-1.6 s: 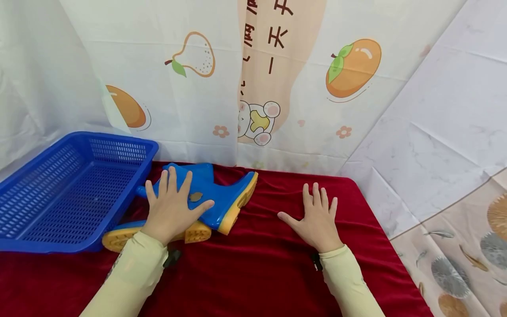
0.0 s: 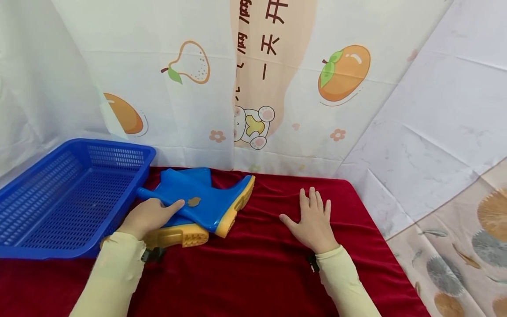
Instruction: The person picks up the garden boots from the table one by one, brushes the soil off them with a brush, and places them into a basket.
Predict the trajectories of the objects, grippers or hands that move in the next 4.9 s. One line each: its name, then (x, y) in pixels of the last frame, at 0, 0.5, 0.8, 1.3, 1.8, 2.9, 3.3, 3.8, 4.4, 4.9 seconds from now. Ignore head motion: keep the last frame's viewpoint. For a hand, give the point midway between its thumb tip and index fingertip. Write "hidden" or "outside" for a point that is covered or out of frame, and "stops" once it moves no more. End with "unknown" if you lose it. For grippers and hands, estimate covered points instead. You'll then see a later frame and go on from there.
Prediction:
blue rubber boot with yellow sole: (206, 202) (208, 200) (210, 200) (211, 198) (217, 193) (245, 189) (241, 187) (240, 187) stops
pink cleaning brush: hidden hidden hidden hidden hidden (306, 208) (309, 217) (310, 191) (283, 178) (282, 182)
left hand: (168, 208) (176, 200) (185, 200) (180, 192) (198, 191) (234, 192) (230, 189) (230, 190) (227, 188) (225, 192)
right hand: (291, 204) (292, 204) (291, 206) (289, 207) (293, 206) (297, 211) (312, 229) (313, 205) (286, 192) (286, 196)

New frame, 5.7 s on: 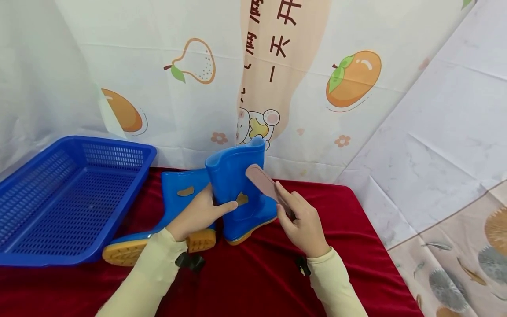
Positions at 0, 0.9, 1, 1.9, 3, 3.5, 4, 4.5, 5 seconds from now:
pink cleaning brush: (268, 187) (255, 195) (253, 198) (256, 200) (255, 200) (256, 204) (258, 205) (254, 201) (258, 204)
right hand: (276, 197) (262, 205) (260, 207) (264, 206) (261, 208) stops

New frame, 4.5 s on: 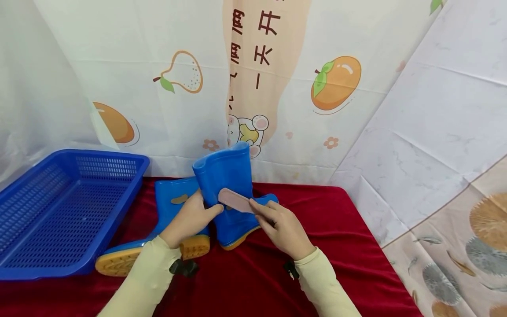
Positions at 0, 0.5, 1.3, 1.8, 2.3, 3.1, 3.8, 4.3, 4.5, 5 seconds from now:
pink cleaning brush: (244, 204) (248, 207) (243, 206) (251, 207) (248, 205) (254, 206) (252, 208) (249, 203) (246, 205) (254, 207)
left hand: (216, 193) (210, 191) (213, 191) (207, 192) (207, 191) (202, 190) (205, 191) (209, 191) (216, 193) (204, 190)

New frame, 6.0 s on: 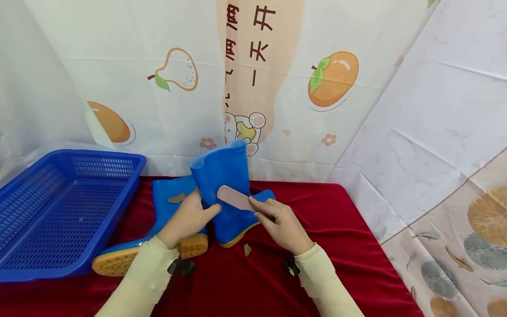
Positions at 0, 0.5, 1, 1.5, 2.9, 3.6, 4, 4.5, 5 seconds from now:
blue rubber boot with yellow sole: (227, 195) (223, 196) (222, 195) (224, 194) (228, 192) (196, 172) (218, 184) (232, 188) (232, 188)
pink cleaning brush: (243, 202) (255, 209) (260, 213) (250, 210) (268, 188) (267, 186) (257, 192) (263, 193) (265, 193)
left hand: (213, 192) (208, 191) (204, 191) (207, 190) (216, 199) (202, 185) (223, 194) (213, 181) (217, 179)
right hand: (250, 209) (257, 214) (262, 217) (254, 216) (276, 204) (271, 204) (260, 205) (263, 200) (265, 200)

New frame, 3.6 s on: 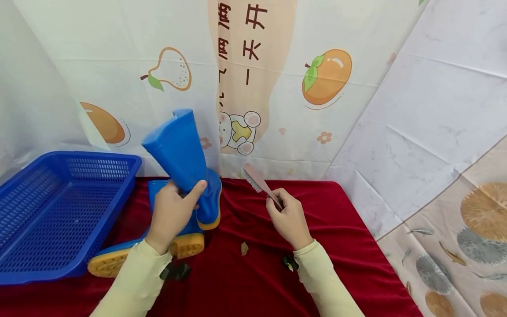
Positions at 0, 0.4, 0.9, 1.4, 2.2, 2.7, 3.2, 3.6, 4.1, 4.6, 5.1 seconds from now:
blue rubber boot with yellow sole: (190, 172) (213, 183) (227, 187) (228, 188) (237, 186) (232, 187) (237, 193) (235, 192) (216, 182) (226, 188) (227, 189)
pink cleaning brush: (262, 185) (251, 191) (258, 192) (260, 192) (285, 190) (281, 182) (296, 172) (287, 171) (260, 183) (250, 187) (247, 191)
left hand: (196, 185) (218, 193) (208, 180) (213, 178) (209, 180) (204, 196) (211, 196) (214, 191) (206, 187) (214, 186) (214, 184)
right hand: (266, 203) (255, 204) (258, 199) (260, 198) (276, 190) (279, 187) (290, 185) (286, 188) (265, 197) (256, 194) (252, 197)

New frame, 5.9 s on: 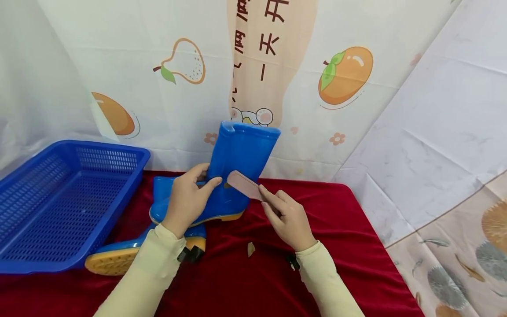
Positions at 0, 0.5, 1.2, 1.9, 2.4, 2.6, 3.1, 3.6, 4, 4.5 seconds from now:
pink cleaning brush: (251, 189) (251, 189) (250, 199) (255, 207) (253, 202) (253, 202) (255, 202) (248, 199) (252, 199) (250, 205)
right hand: (260, 197) (258, 197) (256, 204) (257, 210) (258, 206) (257, 206) (258, 206) (255, 204) (257, 205) (255, 210)

